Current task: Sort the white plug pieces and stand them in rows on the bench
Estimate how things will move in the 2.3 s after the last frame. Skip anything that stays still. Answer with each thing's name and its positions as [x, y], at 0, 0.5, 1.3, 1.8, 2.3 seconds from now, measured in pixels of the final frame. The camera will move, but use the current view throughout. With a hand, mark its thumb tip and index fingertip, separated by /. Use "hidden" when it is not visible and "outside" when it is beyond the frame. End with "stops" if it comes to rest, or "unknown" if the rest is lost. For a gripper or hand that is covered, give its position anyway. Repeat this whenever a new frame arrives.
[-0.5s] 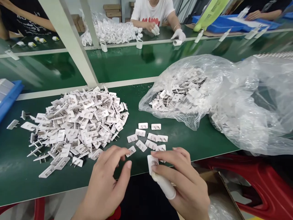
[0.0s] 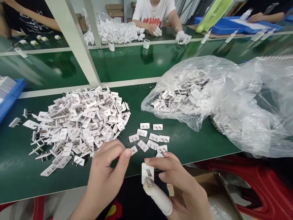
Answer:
white plug piece: [147, 174] [148, 168] [150, 180] outside hidden
left hand: [127, 149]/[124, 168] [129, 156]/[136, 157] [136, 160]/[138, 188] [141, 162]/[148, 177] unknown
right hand: [150, 177]/[158, 180] [149, 177]/[163, 165] [153, 181]/[187, 163] [285, 153]/outside [243, 140]/[246, 135]

